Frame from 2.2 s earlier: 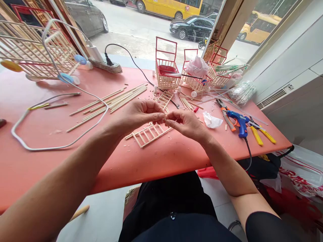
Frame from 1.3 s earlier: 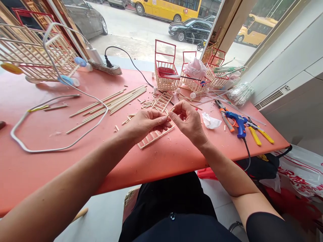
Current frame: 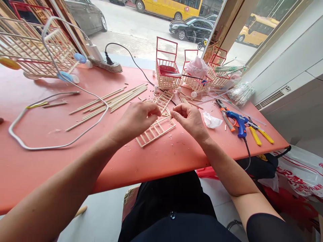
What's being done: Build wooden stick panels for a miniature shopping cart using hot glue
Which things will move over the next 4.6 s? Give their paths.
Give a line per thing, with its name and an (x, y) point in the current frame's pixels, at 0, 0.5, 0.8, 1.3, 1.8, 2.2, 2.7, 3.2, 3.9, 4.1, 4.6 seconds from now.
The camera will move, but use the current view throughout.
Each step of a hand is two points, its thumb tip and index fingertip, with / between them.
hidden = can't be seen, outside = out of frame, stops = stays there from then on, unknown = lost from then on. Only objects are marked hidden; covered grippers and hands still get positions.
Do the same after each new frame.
short wooden stick piece: (166, 117) (161, 122) (160, 121) (160, 121) (160, 121) (160, 121) (161, 120) (161, 121) (160, 121) (161, 121) (164, 115)
left hand: (157, 118)/(161, 120) (154, 122)/(154, 123) (153, 122)/(152, 125) (151, 123)/(152, 125) (151, 123)/(152, 127) (151, 122)/(151, 127) (151, 119)/(152, 123) (152, 117)/(152, 122) (152, 118)/(153, 122) (152, 117)/(153, 122) (167, 114)/(165, 113)
right hand: (168, 112)/(172, 114) (165, 122)/(166, 122) (165, 123)/(166, 124) (165, 124)/(165, 125) (165, 123)/(165, 124) (165, 121)/(166, 123) (169, 117)/(170, 120) (165, 121)/(167, 124) (164, 123)/(166, 124) (165, 123)/(166, 124) (158, 115)/(165, 120)

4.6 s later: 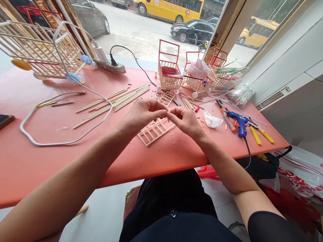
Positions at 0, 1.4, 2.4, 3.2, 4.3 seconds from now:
blue hot glue gun: (240, 120) (240, 120) (240, 120) (240, 120) (235, 85)
short wooden stick piece: (167, 114) (172, 115) (170, 111) (171, 99) (164, 97)
left hand: (169, 112)/(167, 112) (174, 112)/(170, 111) (175, 111)/(169, 108) (173, 100)/(171, 98) (166, 99)/(165, 101)
right hand: (161, 113)/(167, 119) (171, 117)/(175, 121) (172, 113)/(173, 118) (204, 95)/(201, 103) (238, 84)/(232, 100)

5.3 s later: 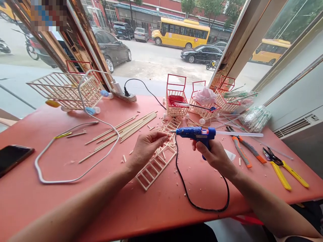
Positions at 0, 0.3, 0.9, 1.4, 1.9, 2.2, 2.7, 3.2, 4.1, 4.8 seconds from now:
blue hot glue gun: (199, 135) (199, 136) (198, 136) (198, 136) (203, 133) (201, 134) (201, 135) (200, 137) (196, 140) (196, 141)
short wooden stick piece: (170, 134) (170, 135) (169, 135) (168, 134) (163, 130) (160, 127) (169, 128) (167, 134) (167, 136) (167, 137)
left hand: (171, 138)/(171, 138) (171, 137)/(170, 138) (171, 137)/(170, 138) (169, 136)/(170, 137) (165, 131)/(161, 131) (164, 131)/(157, 130) (164, 132)/(165, 127) (166, 134)/(166, 134) (167, 137)/(166, 139) (166, 137)/(165, 139)
right hand: (196, 141)/(194, 149) (194, 142)/(195, 150) (193, 142)/(194, 149) (192, 141)/(194, 148) (198, 139)/(195, 145) (196, 139)/(194, 147) (195, 140)/(195, 149) (193, 143)/(194, 151) (190, 147)/(196, 154) (189, 147)/(198, 155)

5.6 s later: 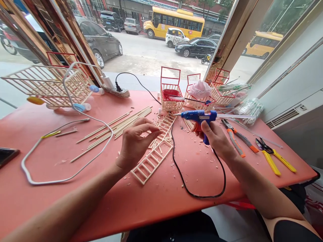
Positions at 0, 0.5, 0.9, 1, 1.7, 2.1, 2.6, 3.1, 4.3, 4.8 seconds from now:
blue hot glue gun: (201, 118) (240, 131) (241, 134) (241, 134) (243, 139) stops
short wooden stick piece: (162, 130) (164, 132) (165, 133) (165, 133) (170, 139) (170, 139) (170, 140) (158, 146) (163, 141) (161, 143)
left hand: (162, 130)/(160, 133) (164, 132)/(162, 135) (169, 135)/(166, 136) (170, 135)/(166, 136) (176, 142)/(173, 143) (177, 144)/(174, 142) (173, 141)/(171, 137) (151, 149)/(148, 151) (153, 148)/(149, 154) (152, 149)/(146, 152)
right hand: (201, 121)/(196, 131) (240, 122)/(240, 135) unknown

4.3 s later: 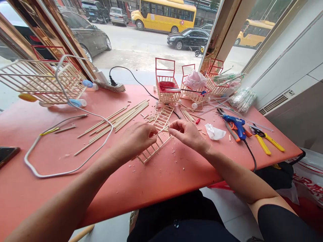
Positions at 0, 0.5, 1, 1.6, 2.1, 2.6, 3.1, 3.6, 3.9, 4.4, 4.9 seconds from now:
left hand: (153, 137)/(150, 143) (153, 138)/(148, 141) (154, 138)/(148, 142) (153, 139)/(148, 142) (154, 138)/(151, 143) (154, 137)/(153, 143) (155, 136)/(153, 142) (155, 136)/(153, 143) (153, 135)/(153, 141) (154, 132)/(154, 136) (156, 133)/(156, 138)
right hand: (168, 130)/(169, 131) (166, 135)/(166, 137) (166, 136)/(165, 138) (166, 137)/(165, 138) (166, 137)/(166, 139) (166, 136)/(166, 138) (166, 135)/(166, 137) (166, 136)/(166, 139) (171, 128)/(169, 131) (164, 133)/(170, 134) (167, 130)/(170, 126)

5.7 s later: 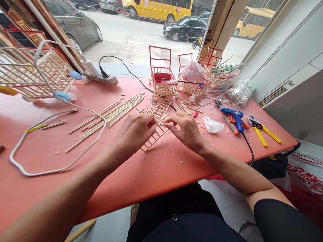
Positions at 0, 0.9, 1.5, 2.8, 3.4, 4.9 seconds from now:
ladder-shaped wooden stick panel: (154, 135) (153, 138) (153, 138) (154, 137) (153, 123) (163, 131)
short wooden stick piece: (162, 120) (161, 121) (160, 121) (160, 121) (154, 104) (163, 113)
left hand: (153, 125)/(151, 131) (152, 126)/(150, 132) (153, 126)/(151, 132) (152, 127)/(150, 134) (154, 116)/(152, 119) (162, 115)/(163, 118)
right hand: (164, 124)/(165, 124) (165, 123)/(167, 126) (164, 123)/(166, 126) (163, 125)/(164, 128) (169, 113)/(171, 117) (164, 119)/(165, 125)

